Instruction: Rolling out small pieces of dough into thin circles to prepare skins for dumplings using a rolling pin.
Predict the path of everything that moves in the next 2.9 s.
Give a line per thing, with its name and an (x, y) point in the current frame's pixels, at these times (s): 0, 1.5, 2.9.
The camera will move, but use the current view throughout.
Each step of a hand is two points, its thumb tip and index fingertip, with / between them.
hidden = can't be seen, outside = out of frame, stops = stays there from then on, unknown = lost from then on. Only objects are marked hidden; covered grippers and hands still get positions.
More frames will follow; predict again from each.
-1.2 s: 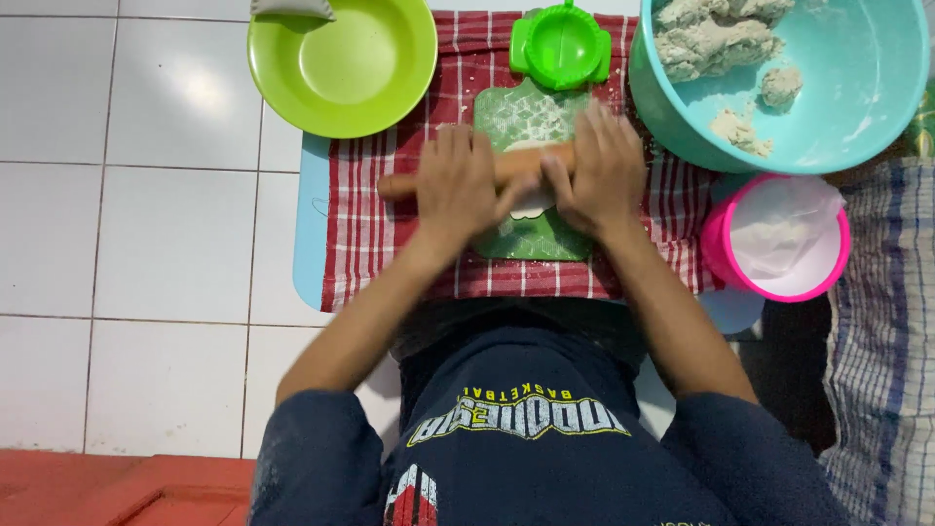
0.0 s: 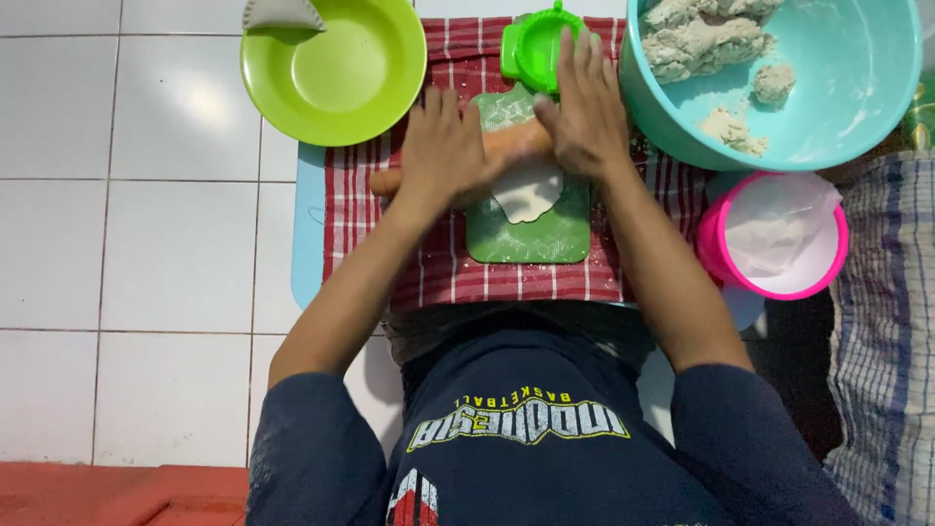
wooden rolling pin: (494, 150) (512, 204) (514, 197)
left hand: (514, 146)/(461, 126) (548, 269)/(492, 180) (546, 262)/(498, 172)
right hand: (536, 109)/(568, 32) (551, 221)/(591, 140) (570, 191)/(593, 118)

